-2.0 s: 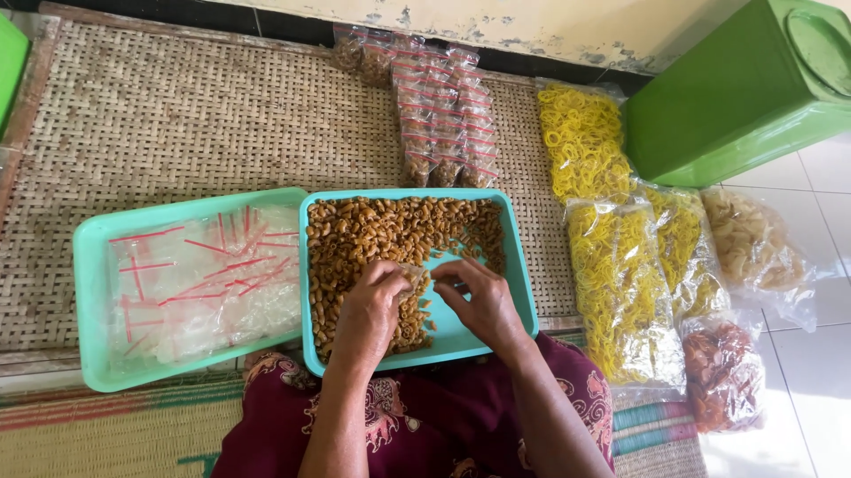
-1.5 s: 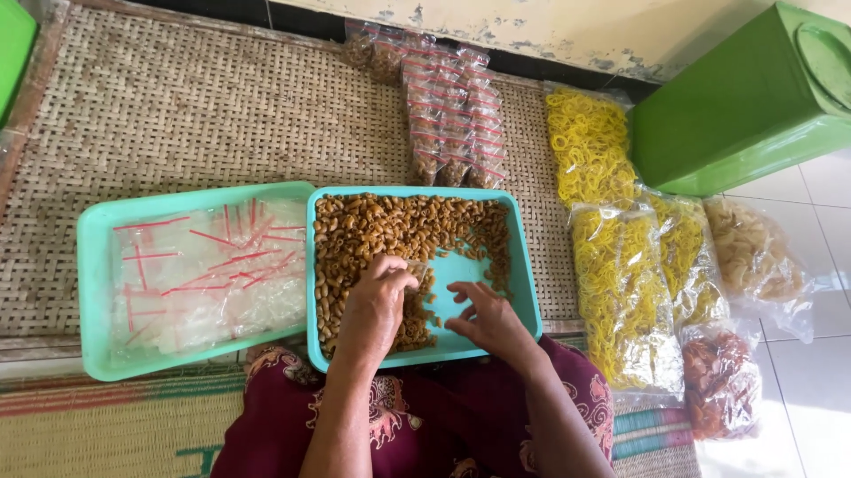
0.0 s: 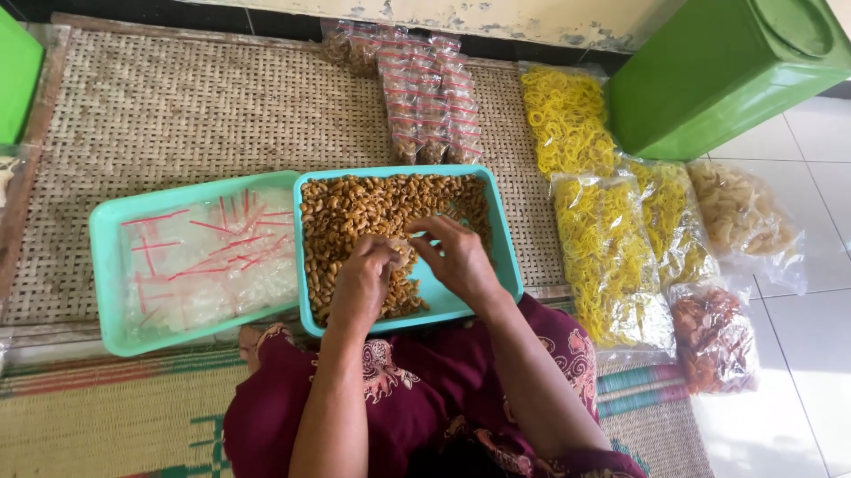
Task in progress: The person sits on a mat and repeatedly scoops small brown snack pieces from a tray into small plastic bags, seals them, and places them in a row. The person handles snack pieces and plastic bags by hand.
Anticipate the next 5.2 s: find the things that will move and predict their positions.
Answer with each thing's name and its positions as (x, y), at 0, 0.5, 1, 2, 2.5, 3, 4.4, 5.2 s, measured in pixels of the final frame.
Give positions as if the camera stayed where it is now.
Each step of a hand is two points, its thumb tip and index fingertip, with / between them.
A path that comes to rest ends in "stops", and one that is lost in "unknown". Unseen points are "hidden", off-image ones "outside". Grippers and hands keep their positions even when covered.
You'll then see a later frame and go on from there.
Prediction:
left hand: (390, 260)/(400, 265) (399, 251)/(408, 259) (393, 262)/(407, 267) (388, 258)/(399, 262) (392, 264)/(403, 267) (404, 266)/(409, 269) (397, 260)/(403, 266) (412, 257)/(420, 263)
right hand: (410, 240)/(406, 231) (389, 305)/(398, 274) (424, 297)/(420, 289) (430, 303)/(435, 277) (407, 304)/(410, 291) (423, 253)/(421, 245) (423, 260)/(419, 248) (420, 267)/(425, 259)

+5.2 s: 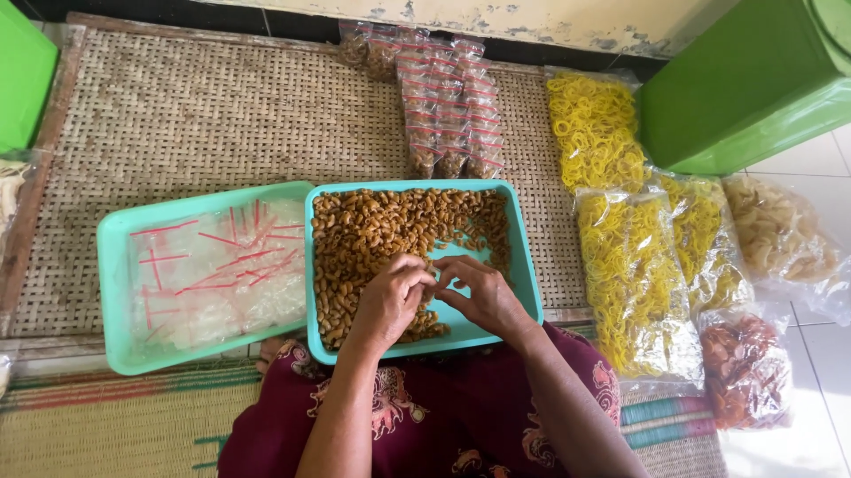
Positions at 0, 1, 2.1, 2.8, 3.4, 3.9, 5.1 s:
small clear zip bag: (429, 279) (430, 276) (432, 279) (432, 281) (432, 282) (430, 282) (394, 71)
left hand: (424, 282)/(433, 289) (436, 276)/(431, 249) (435, 268)/(428, 251) (427, 265)/(428, 267) (422, 257)/(428, 260) (421, 257)/(427, 259) unknown
right hand: (433, 295)/(439, 287) (436, 270)/(442, 265) (437, 263)/(436, 261) (437, 258)/(436, 262) (438, 249)/(434, 257) (445, 248)/(436, 256) (409, 65)/(413, 62)

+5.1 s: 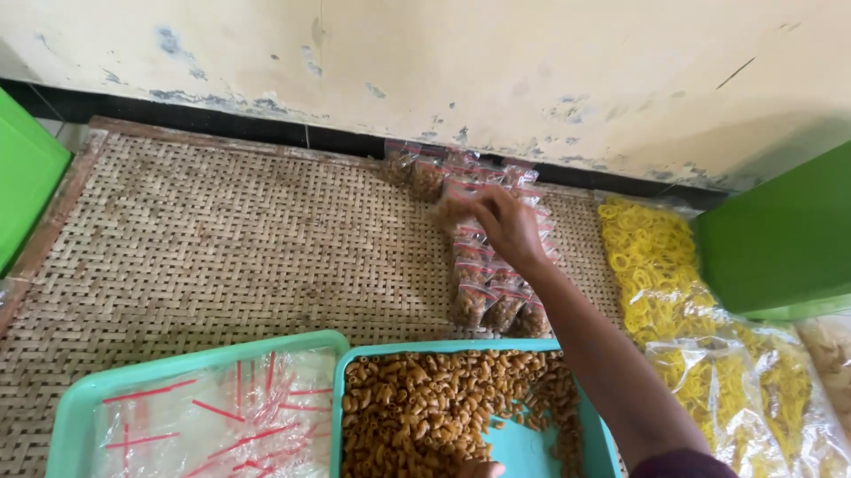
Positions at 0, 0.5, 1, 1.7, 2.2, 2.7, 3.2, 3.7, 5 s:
small clear zip bag: (448, 212) (427, 189) (425, 195) stops
small clear zip bag: hidden hidden hidden hidden hidden (249, 440) outside outside outside
right hand: (468, 208)/(471, 203) (438, 194)/(439, 191) (447, 193)/(442, 178) (515, 471)/(505, 437) (512, 477)/(503, 447) (510, 474)/(503, 448) outside outside/(515, 464) outside

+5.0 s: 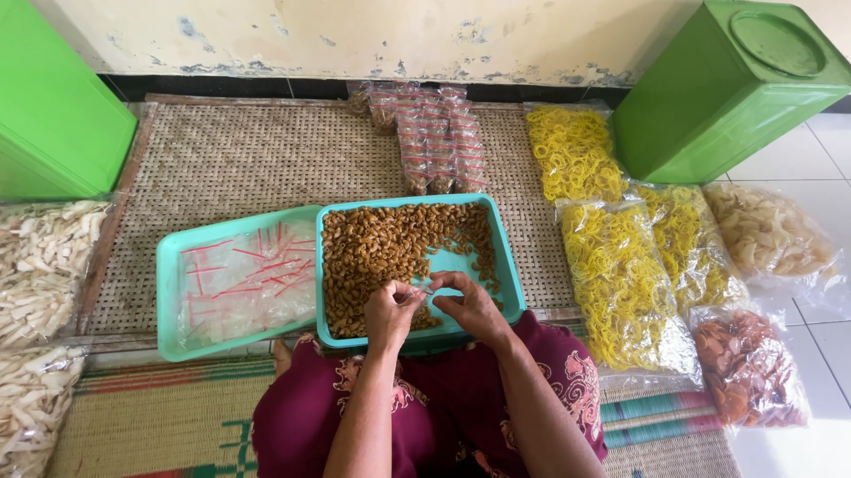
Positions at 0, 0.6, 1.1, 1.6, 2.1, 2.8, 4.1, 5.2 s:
small clear zip bag: (420, 295) (426, 277) (428, 287) (429, 299) (413, 267) (402, 247) (415, 260) (413, 265)
left hand: (426, 295)/(418, 294) (414, 298)/(411, 297) (424, 297)/(428, 285) (429, 311)/(428, 315) (411, 281)/(413, 284) (390, 262)/(398, 256) (404, 268)/(409, 273) (408, 278)/(415, 279)
right hand: (436, 299)/(432, 287) (446, 278)/(448, 276) (440, 286)/(435, 288) (438, 290)/(435, 294) (446, 274)/(443, 251) (407, 299)/(402, 278) (445, 325)/(447, 301) (420, 262)/(412, 253)

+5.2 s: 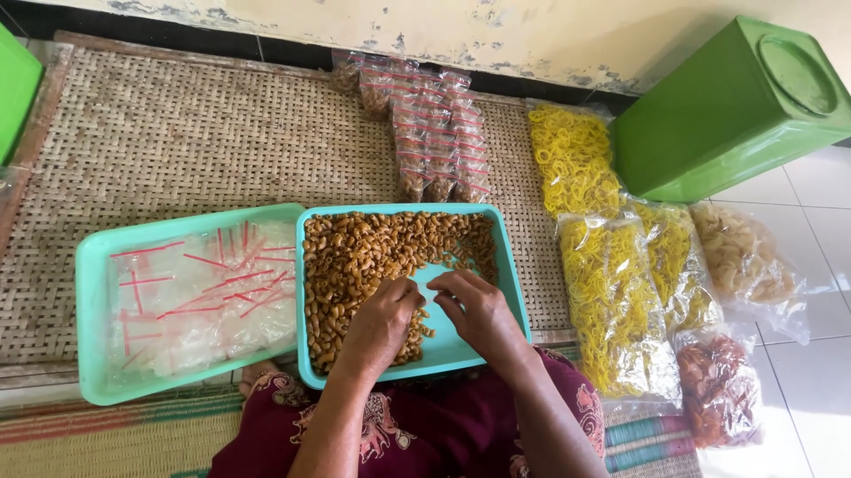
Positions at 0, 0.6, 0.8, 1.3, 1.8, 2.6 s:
small clear zip bag: (422, 295) (387, 258) (391, 257) (404, 272) (420, 289) (421, 287)
left hand: (411, 306)/(420, 309) (375, 278)/(386, 273) (379, 273)/(390, 271) (389, 287)/(399, 286) (401, 306)/(413, 305) (403, 305)/(416, 304)
right hand: (434, 295)/(427, 286) (339, 352)/(333, 316) (343, 330)/(345, 297) (427, 312)/(419, 287) (461, 301)/(458, 292) (468, 329)/(479, 286)

